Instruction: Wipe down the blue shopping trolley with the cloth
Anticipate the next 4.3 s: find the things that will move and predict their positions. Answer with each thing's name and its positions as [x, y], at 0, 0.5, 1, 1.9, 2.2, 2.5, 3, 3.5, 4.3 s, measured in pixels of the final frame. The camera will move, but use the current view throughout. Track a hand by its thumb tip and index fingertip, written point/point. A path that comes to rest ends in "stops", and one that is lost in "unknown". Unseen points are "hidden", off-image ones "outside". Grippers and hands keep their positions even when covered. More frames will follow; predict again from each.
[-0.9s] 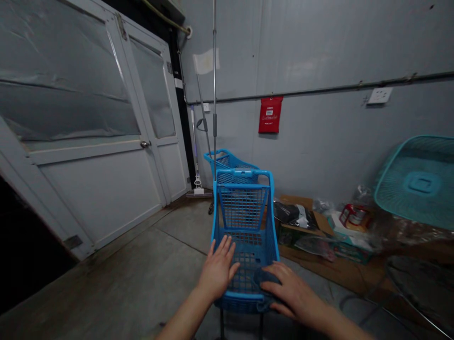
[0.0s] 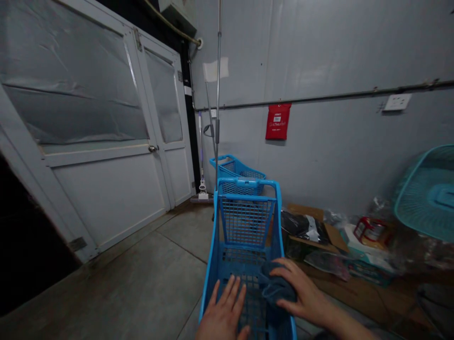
blue shopping trolley: [246, 263] [251, 260] [251, 246] [246, 238] [248, 238] [246, 237] [244, 238] [256, 247] [249, 253]
dark blue-grey cloth: [275, 285] [277, 248] [271, 199] [236, 195] [255, 197] [223, 200] [210, 215] [227, 261] [228, 258]
left hand: [245, 333]/[249, 287] [230, 262]/[236, 235] [233, 266]/[241, 243] [253, 277]/[251, 255] [254, 278]/[253, 256] [259, 281]/[258, 261] [250, 283]/[266, 289] [219, 224]/[224, 215] [221, 237]/[222, 229]
right hand: [277, 299]/[270, 274] [277, 253]/[271, 245] [271, 199]/[271, 192] [241, 201]/[236, 194] [257, 196]/[256, 190] [226, 197]/[223, 191] [218, 223]/[208, 219] [241, 272]/[227, 272] [235, 261]/[222, 246]

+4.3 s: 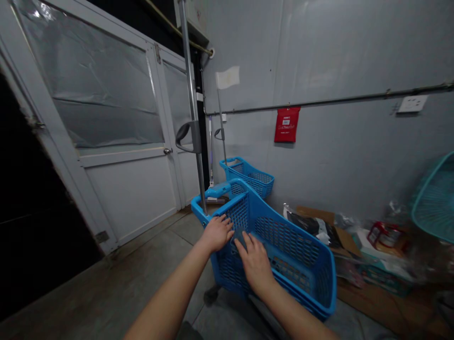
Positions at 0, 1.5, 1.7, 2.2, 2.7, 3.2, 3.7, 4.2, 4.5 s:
blue shopping trolley: [261, 247] [251, 243] [253, 243] [251, 242] [244, 236] [238, 236] [238, 232] [237, 235] [239, 236]
dark blue-grey cloth: [241, 251] [317, 279] [291, 263] [308, 270] [296, 253] [261, 283] [271, 261] [276, 247] [280, 264]
left hand: [234, 232]/[235, 225] [229, 233]/[229, 224] [231, 233]/[228, 224] [231, 233]/[228, 222] [227, 228]/[224, 217] [237, 239]/[234, 220] [241, 245]/[242, 226] [240, 245]/[242, 228] [244, 246]/[243, 229]
right hand: [248, 255]/[235, 241] [326, 294]/[311, 274] [296, 279]/[284, 264] [316, 282]/[304, 265] [300, 257]/[294, 248] [274, 295]/[260, 278] [276, 270]/[267, 258] [285, 262]/[274, 246] [280, 271]/[272, 259]

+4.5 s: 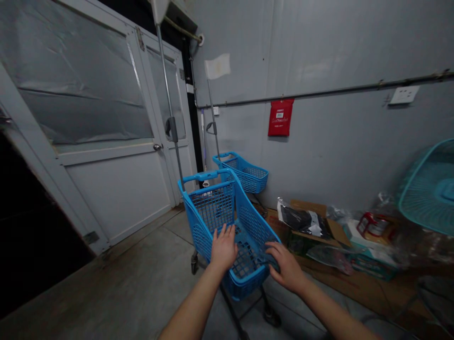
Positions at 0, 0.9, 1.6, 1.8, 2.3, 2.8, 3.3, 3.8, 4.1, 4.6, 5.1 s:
blue shopping trolley: [230, 232] [229, 231] [230, 232] [230, 232] [230, 239] [227, 247] [228, 245] [237, 245] [241, 244] [241, 241] [240, 240]
dark blue-grey cloth: [270, 258] [266, 256] [267, 256] [259, 265] [234, 289] [249, 230] [254, 258] [245, 290] [263, 243] [272, 221] [247, 248]
left hand: [235, 242]/[235, 225] [235, 244]/[236, 226] [238, 244]/[238, 228] [238, 244]/[238, 228] [226, 259]/[233, 237] [211, 264]/[215, 236] [203, 254]/[203, 230] [202, 244]/[194, 228] [205, 252]/[200, 233] [202, 244]/[197, 228] [218, 251]/[212, 235]
right hand: [270, 265]/[263, 254] [274, 268]/[261, 257] [266, 260]/[261, 251] [259, 264]/[256, 258] [242, 305]/[236, 291] [251, 220]/[246, 217] [255, 270]/[255, 268] [243, 319]/[244, 299] [262, 245]/[261, 240] [270, 222]/[269, 220] [248, 258]/[246, 250]

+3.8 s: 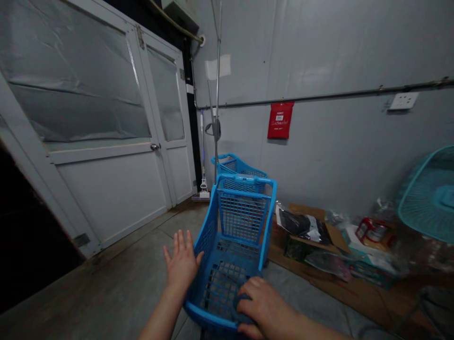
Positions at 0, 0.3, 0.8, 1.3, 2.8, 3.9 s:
blue shopping trolley: [234, 253] [238, 252] [239, 248] [238, 248] [241, 251] [243, 246]
dark blue-grey cloth: [243, 304] [262, 251] [271, 227] [245, 257] [273, 233] [291, 216]
left hand: [198, 251]/[189, 234] [201, 260]/[196, 239] [198, 252]/[193, 234] [214, 259]/[208, 242] [209, 258]/[206, 239] [214, 256]/[211, 238]
right hand: [240, 337]/[241, 314] [260, 253]/[260, 248] [269, 228]/[268, 226] [246, 268]/[244, 259] [272, 241]/[266, 233] [289, 218]/[285, 212]

